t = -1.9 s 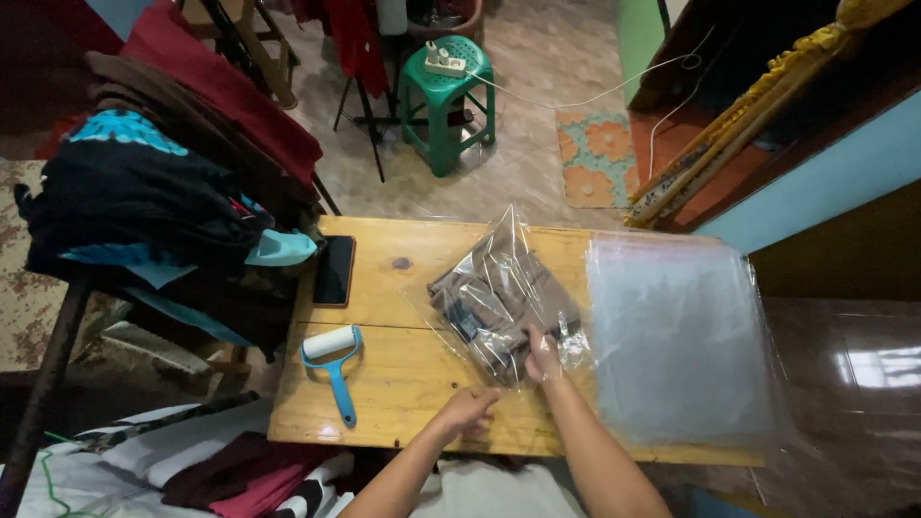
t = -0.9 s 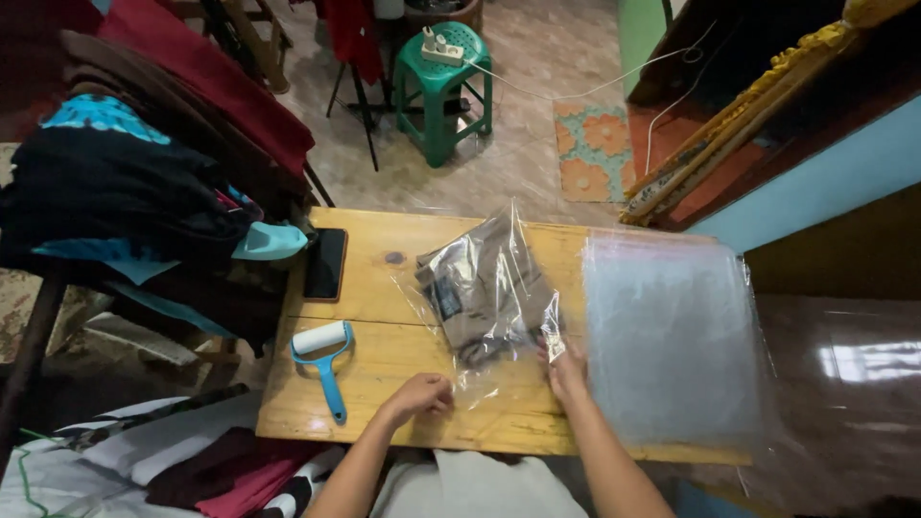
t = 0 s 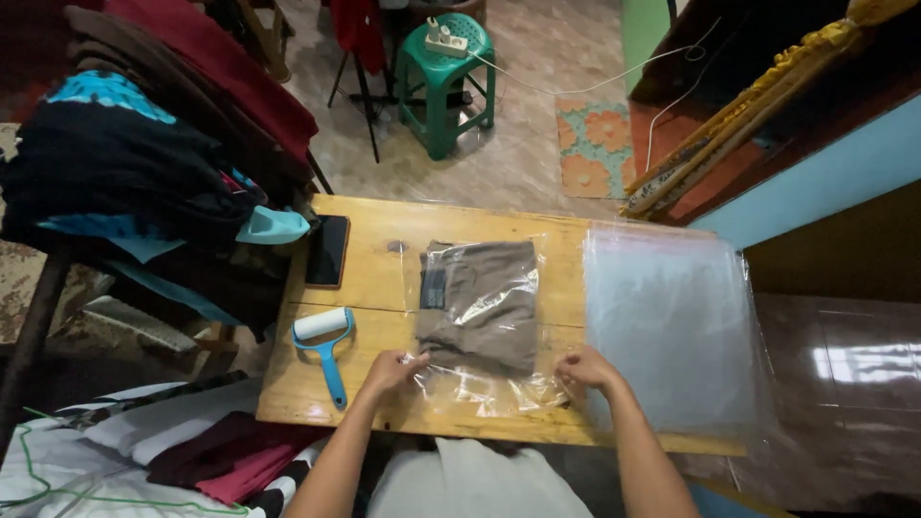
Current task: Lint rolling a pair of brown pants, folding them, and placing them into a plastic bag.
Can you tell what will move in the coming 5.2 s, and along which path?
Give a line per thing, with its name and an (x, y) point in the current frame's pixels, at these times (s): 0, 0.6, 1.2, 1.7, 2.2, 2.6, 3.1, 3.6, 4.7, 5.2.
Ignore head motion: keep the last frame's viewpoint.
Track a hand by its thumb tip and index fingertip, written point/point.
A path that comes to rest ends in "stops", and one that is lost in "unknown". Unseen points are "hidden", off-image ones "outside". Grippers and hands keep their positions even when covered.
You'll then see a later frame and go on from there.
folded brown pants: (479, 307) (478, 307) (488, 273) (475, 258) (475, 281) (475, 292) stops
clear plastic bag: (479, 322) (478, 320) (488, 269) (475, 267) (476, 299) (475, 308) stops
left hand: (434, 360)/(415, 377) (429, 343)/(417, 354) (428, 245)/(434, 250) (417, 314)/(414, 318) (403, 370)/(398, 373) (399, 319)/(397, 322) (460, 319)/(451, 280) (459, 319)/(452, 279) (463, 317)/(453, 280) (463, 288)/(450, 262)
right hand: (551, 368)/(556, 372) (534, 355)/(540, 361) (579, 255)/(579, 253) (555, 322)/(554, 323) (548, 379)/(550, 380) (555, 326)/(557, 322) (479, 321)/(490, 290) (478, 319)/(488, 287) (481, 320)/(490, 288) (490, 287)/(503, 264)

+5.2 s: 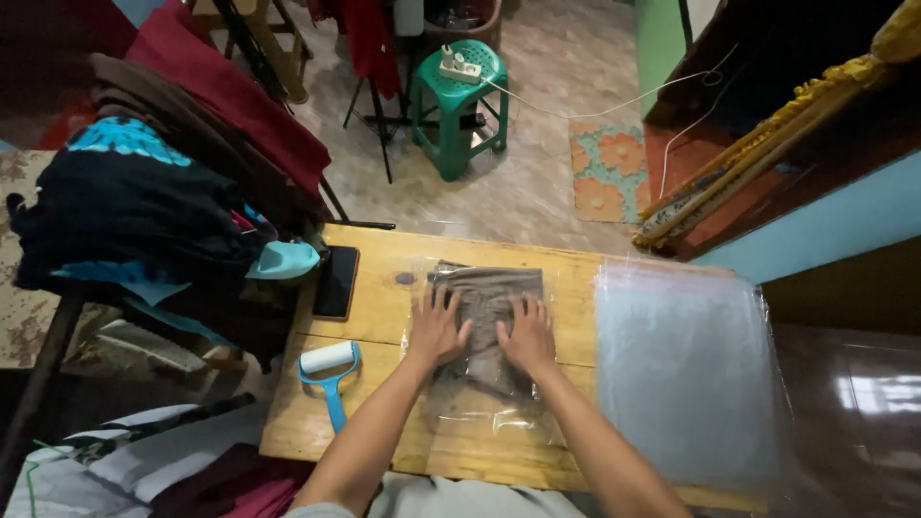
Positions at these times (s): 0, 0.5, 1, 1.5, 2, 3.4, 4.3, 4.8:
folded brown pants: (485, 327) (485, 327) (485, 327) (485, 327) (485, 327) (491, 387) (487, 371) (487, 371)
clear plastic bag: (485, 347) (485, 347) (485, 347) (485, 347) (485, 347) (492, 366) (488, 353) (488, 353)
left hand: (471, 324)/(458, 296) (474, 309)/(469, 277) (474, 309)/(468, 276) (453, 376)/(457, 340) (396, 391)/(418, 367) (428, 296)/(431, 299) (484, 367)/(478, 330) (484, 371)/(478, 333)
right hand: (498, 325)/(511, 300) (480, 306)/(495, 275) (479, 306)/(494, 274) (498, 370)/(510, 338) (560, 393)/(557, 374) (568, 312)/(570, 314) (488, 364)/(502, 330) (485, 368)/(501, 335)

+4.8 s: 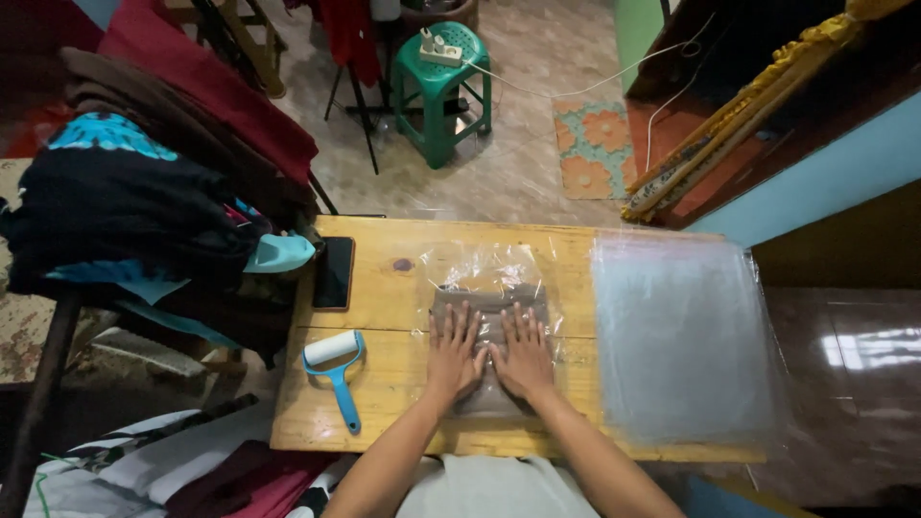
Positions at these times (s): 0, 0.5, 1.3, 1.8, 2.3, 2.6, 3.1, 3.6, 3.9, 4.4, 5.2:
folded brown pants: (489, 350) (489, 350) (492, 361) (499, 294) (495, 317) (492, 329) stops
clear plastic bag: (489, 331) (489, 331) (492, 344) (498, 276) (495, 317) (490, 329) stops
left hand: (488, 351)/(479, 314) (471, 383)/(461, 342) (456, 296)/(440, 300) (444, 238)/(442, 247) (428, 313)/(429, 322) (429, 349)/(428, 357) (422, 329)/(413, 321) (480, 336)/(473, 301) stops
right hand: (488, 348)/(502, 315) (509, 379)/(520, 341) (539, 286)/(551, 285) (576, 237)/(571, 239) (564, 316)/(559, 331) (552, 353)/(549, 364) (562, 345)/(557, 353) (576, 336)/(574, 336) (499, 329)/(505, 299) stops

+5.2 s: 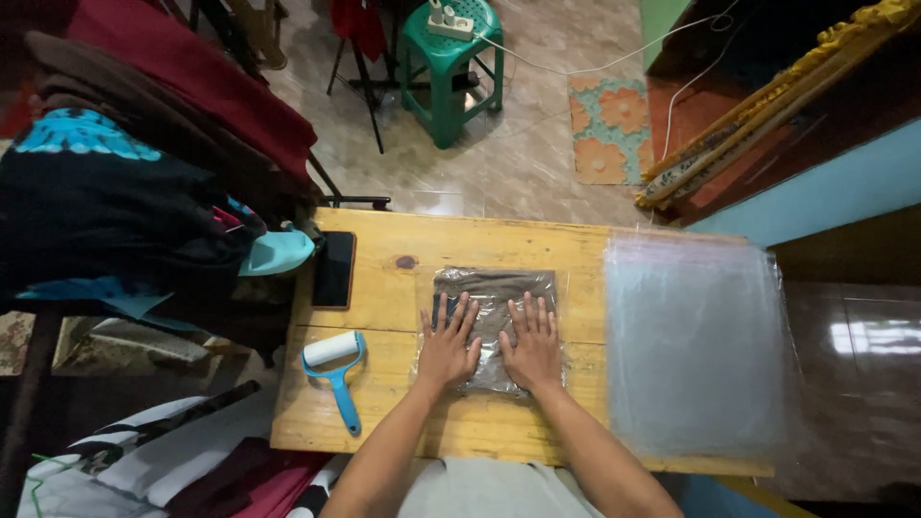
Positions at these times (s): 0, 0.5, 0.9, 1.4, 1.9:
left hand: (480, 341)/(478, 302) (479, 341)/(477, 302) (480, 341)/(477, 303) (452, 352)/(468, 324) (416, 383)/(446, 341)
right hand: (501, 336)/(509, 302) (500, 334)/(508, 302) (501, 334)/(509, 301) (505, 339)/(512, 304) (570, 378)/(552, 362)

